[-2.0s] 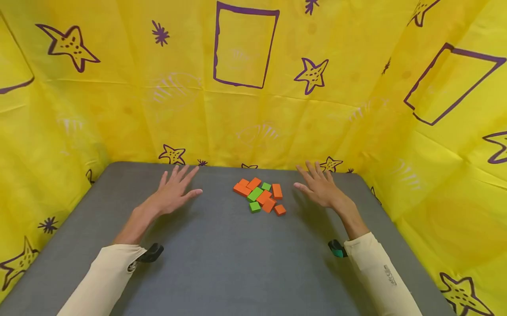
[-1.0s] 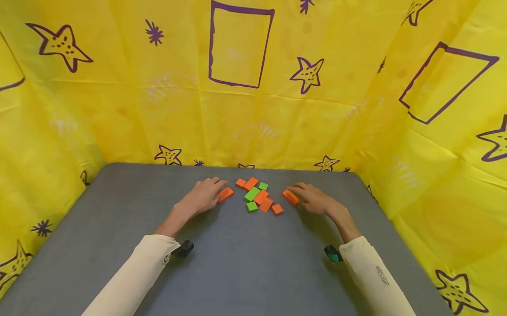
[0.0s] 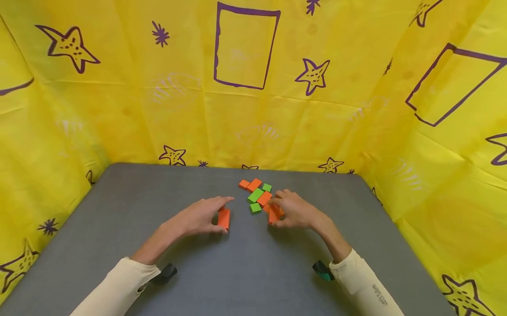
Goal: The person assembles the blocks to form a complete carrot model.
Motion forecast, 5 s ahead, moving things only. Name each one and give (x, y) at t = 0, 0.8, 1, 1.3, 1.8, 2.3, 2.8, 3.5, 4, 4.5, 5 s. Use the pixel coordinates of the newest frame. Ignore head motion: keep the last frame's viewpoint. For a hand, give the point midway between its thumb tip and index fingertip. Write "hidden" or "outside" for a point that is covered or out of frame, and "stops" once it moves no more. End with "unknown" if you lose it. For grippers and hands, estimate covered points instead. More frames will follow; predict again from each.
orange rectangular block: (224, 219) (236, 237) stops
orange rectangular block: (274, 214) (246, 237) stops
orange rectangular block: (264, 198) (264, 198) (264, 198) (264, 198) (264, 198) (264, 198) (264, 197) (292, 194) (287, 208) (257, 238) (256, 238)
left hand: (227, 217) (236, 237) (237, 236) (236, 234) (234, 231) (235, 231) (239, 254) stops
right hand: (268, 217) (236, 239) (234, 239) (232, 239) (232, 240) (232, 241) (268, 200) (291, 196) (284, 212) (252, 243) (243, 241)

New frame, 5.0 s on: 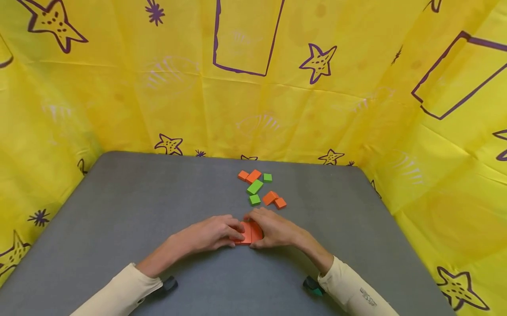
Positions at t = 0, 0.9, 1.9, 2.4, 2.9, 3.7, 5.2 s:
small orange square block: (280, 203) (280, 203) (281, 206) (284, 209) (272, 224) (241, 250) (241, 250)
right hand: (243, 235) (242, 235) (281, 211) (280, 213) (270, 229) (235, 253) (241, 183)

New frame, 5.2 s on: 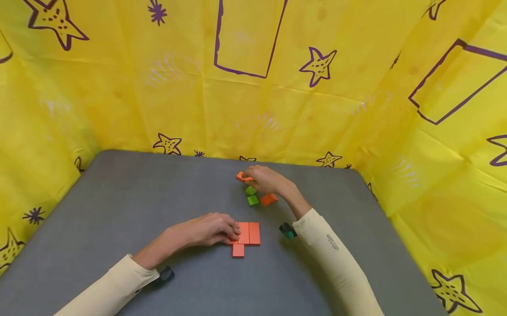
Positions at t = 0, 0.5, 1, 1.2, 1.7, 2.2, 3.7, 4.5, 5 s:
small orange square block: (241, 176) (234, 180) (237, 184) (243, 194) (255, 249) (250, 250) stops
right hand: (240, 183) (231, 181) (234, 187) (239, 200) (252, 252) (248, 256) (258, 212) (262, 189) (252, 178)

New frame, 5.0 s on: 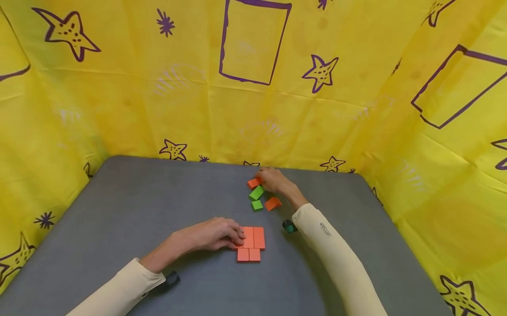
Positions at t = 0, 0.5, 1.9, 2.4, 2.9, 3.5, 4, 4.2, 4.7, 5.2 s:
orange rectangular block: (255, 182) (263, 188) (248, 266) stops
orange triangular block: (273, 204) (273, 204) (273, 204) (273, 204) (273, 204) (273, 204) (273, 203) (280, 206) (283, 208) (267, 249)
right hand: (256, 182) (265, 193) (248, 274) (244, 271) (243, 270) (251, 245) (272, 204) (281, 211) (281, 213) (265, 257)

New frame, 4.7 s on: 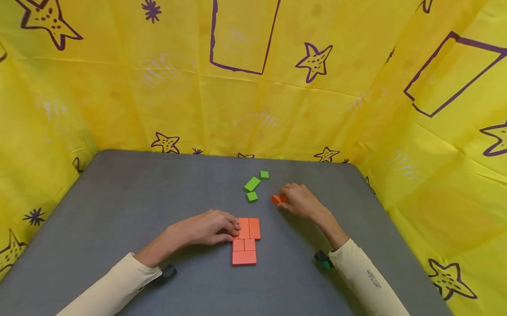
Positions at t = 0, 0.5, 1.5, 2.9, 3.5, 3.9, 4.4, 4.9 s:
orange triangular block: (278, 200) (262, 241) (245, 267) stops
green rectangular block: (252, 183) (252, 183) (252, 183) (251, 185) (259, 186) (251, 193) (243, 213) (243, 214)
right hand: (275, 204) (261, 248) (241, 277) (255, 183) (262, 188) (253, 197) (245, 214) (245, 214)

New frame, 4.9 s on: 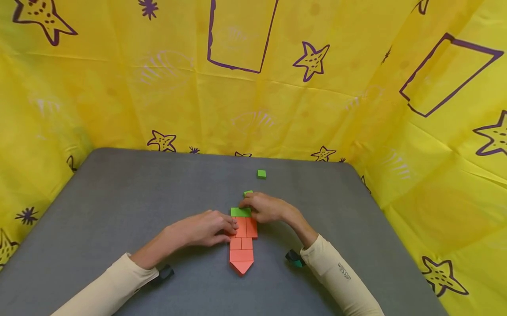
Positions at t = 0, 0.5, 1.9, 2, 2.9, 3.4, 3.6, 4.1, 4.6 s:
small green square block: (248, 193) (248, 193) (256, 201) (253, 205) stops
small green square block: (261, 174) (261, 174) (261, 174) (261, 174) (231, 194) (219, 202) (219, 202) hidden hidden
left hand: (229, 241) (229, 240) (230, 240) (230, 240) (230, 240) (230, 240) (230, 240) (226, 224) unknown
right hand: (242, 213) (242, 212) (251, 205) (247, 210) (249, 180) (254, 208) (254, 221) (255, 225) unknown

